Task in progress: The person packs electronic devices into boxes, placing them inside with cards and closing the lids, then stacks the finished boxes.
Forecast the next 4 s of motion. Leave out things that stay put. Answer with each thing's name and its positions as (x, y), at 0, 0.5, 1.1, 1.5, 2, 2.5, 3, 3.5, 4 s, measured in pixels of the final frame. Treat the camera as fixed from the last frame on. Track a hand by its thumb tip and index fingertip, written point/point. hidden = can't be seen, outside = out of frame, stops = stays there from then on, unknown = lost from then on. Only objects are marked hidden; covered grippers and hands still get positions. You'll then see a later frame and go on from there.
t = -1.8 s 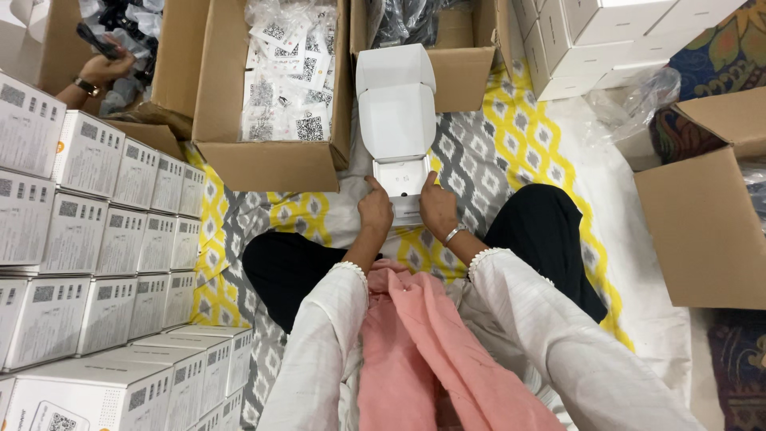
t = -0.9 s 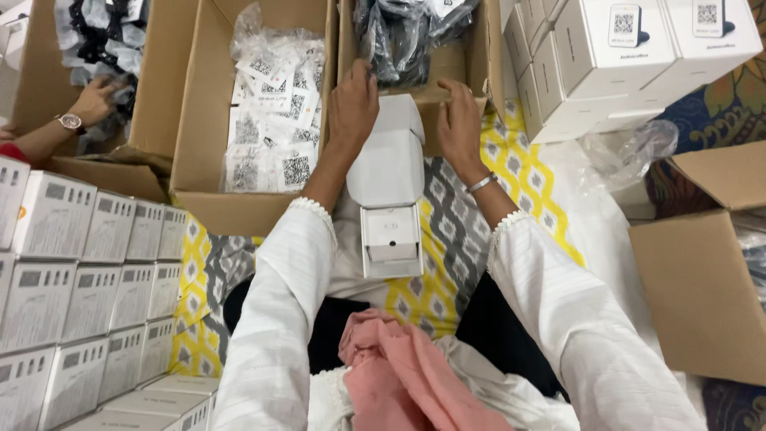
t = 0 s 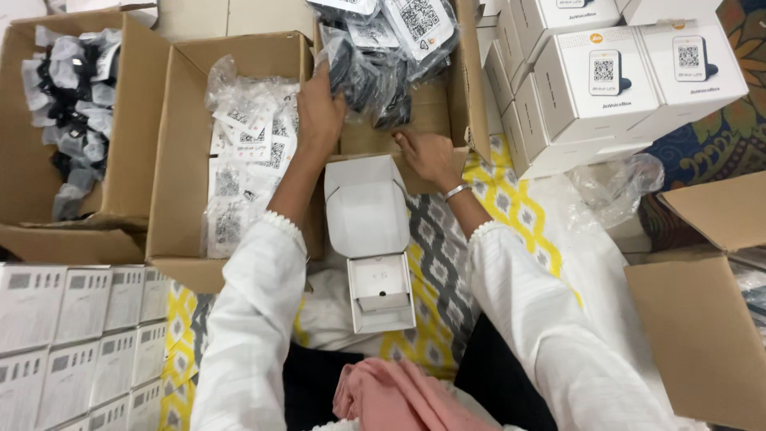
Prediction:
plastic-wrapped QR code device: (341, 66) (418, 274) (422, 309) (428, 324) (389, 315) (409, 322) (383, 313) (377, 280) (394, 301)
left hand: (336, 103)/(329, 77) (408, 330)/(419, 307) (410, 328)/(400, 267) (414, 312)/(415, 278) (373, 286)/(371, 275) (397, 310)/(397, 288) (350, 290)/(348, 262) (342, 281)/(359, 285) (381, 295)/(379, 284)
right hand: (400, 138)/(404, 141) (439, 214)/(423, 211) (423, 269)/(408, 263) (422, 262)/(414, 267) (393, 348)/(397, 283) (415, 309)/(403, 290) (414, 280)/(403, 277) (425, 265)/(417, 265) (423, 286)/(413, 274)

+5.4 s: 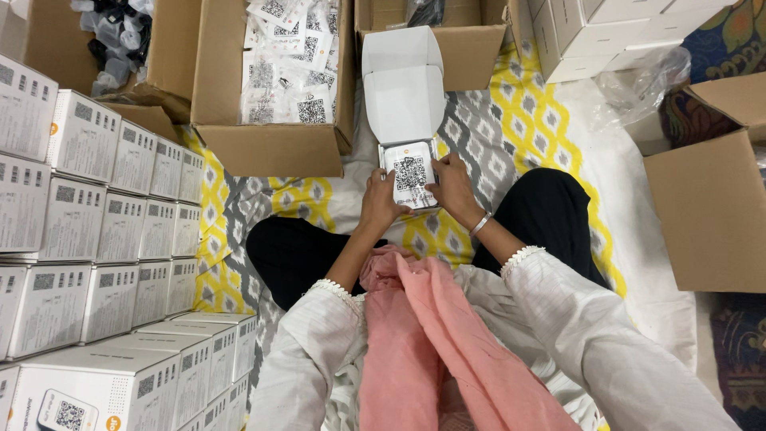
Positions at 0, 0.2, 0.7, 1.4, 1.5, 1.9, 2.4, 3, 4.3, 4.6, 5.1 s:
white QR code card: hidden hidden hidden hidden hidden (329, 98) (327, 110) (360, 121) (409, 172) stops
left hand: (411, 213)/(394, 171) (410, 215)/(395, 172) (406, 218)/(395, 155) (345, 111)/(343, 107) (323, 104)/(325, 99) (328, 120)/(332, 103) (314, 110)/(312, 90) (318, 107)/(321, 87) (355, 134)/(367, 133) (355, 114)/(364, 117) (366, 132)/(379, 129)
right hand: (429, 188)/(432, 163) (427, 189)/(431, 153) (426, 186)/(418, 152) (398, 156)/(400, 136) (371, 148)/(367, 126) (324, 150)/(323, 124) (327, 142)/(324, 127) (387, 171)/(378, 152) (389, 189)/(395, 155) (387, 188)/(393, 154) (406, 191)/(406, 163)

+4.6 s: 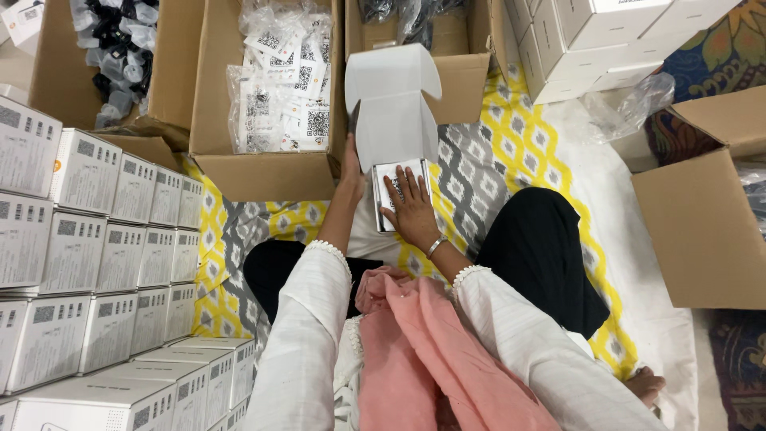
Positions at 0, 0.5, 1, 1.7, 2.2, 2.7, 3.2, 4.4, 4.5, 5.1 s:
white product box with hinged lid: (399, 164) (401, 180) (408, 193) (407, 193) (408, 194) (410, 197) (406, 214) (406, 184) (406, 183) (403, 175)
white QR code card: (402, 192) (402, 191) (408, 216) (408, 216) (408, 216) hidden hidden hidden hidden hidden
left hand: (350, 138)/(360, 139) (361, 154)/(374, 151) (358, 157)/(382, 153) (369, 161)/(383, 156) (369, 159)/(383, 155) (377, 174)/(387, 163) (382, 205)/(378, 194) (373, 149)/(379, 152) (377, 151)/(380, 151) (378, 167)/(379, 155)
right hand: (381, 209)/(387, 176) (400, 213)/(400, 185) (455, 181)/(448, 173) (453, 179)/(439, 183) (454, 179)/(437, 185) (455, 177)/(439, 183) (423, 209)/(433, 186) (430, 153)/(422, 161) (428, 151)/(421, 159) (426, 160)/(430, 150)

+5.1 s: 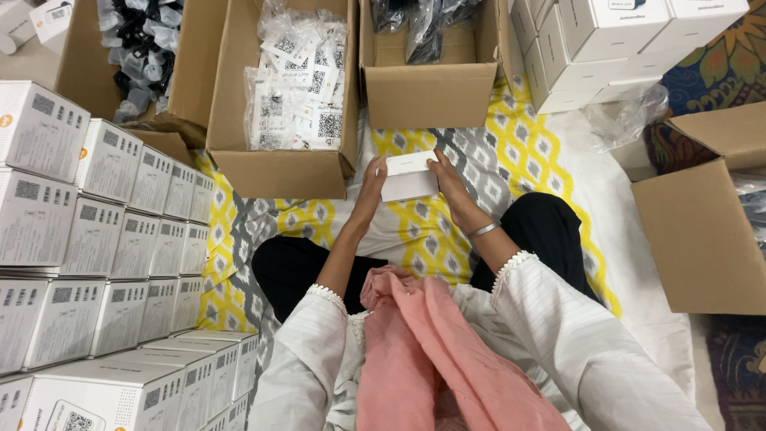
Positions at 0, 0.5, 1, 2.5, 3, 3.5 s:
white product box with hinged lid: (409, 176) (405, 167) (406, 171) (506, 104) outside outside
left hand: (384, 167)/(385, 156) (384, 172)/(382, 154) (386, 175)/(373, 154) (489, 150)/(510, 94) outside outside
right hand: (432, 162)/(436, 152) (426, 172)/(435, 146) (424, 175)/(435, 149) (498, 168)/(537, 127) unknown

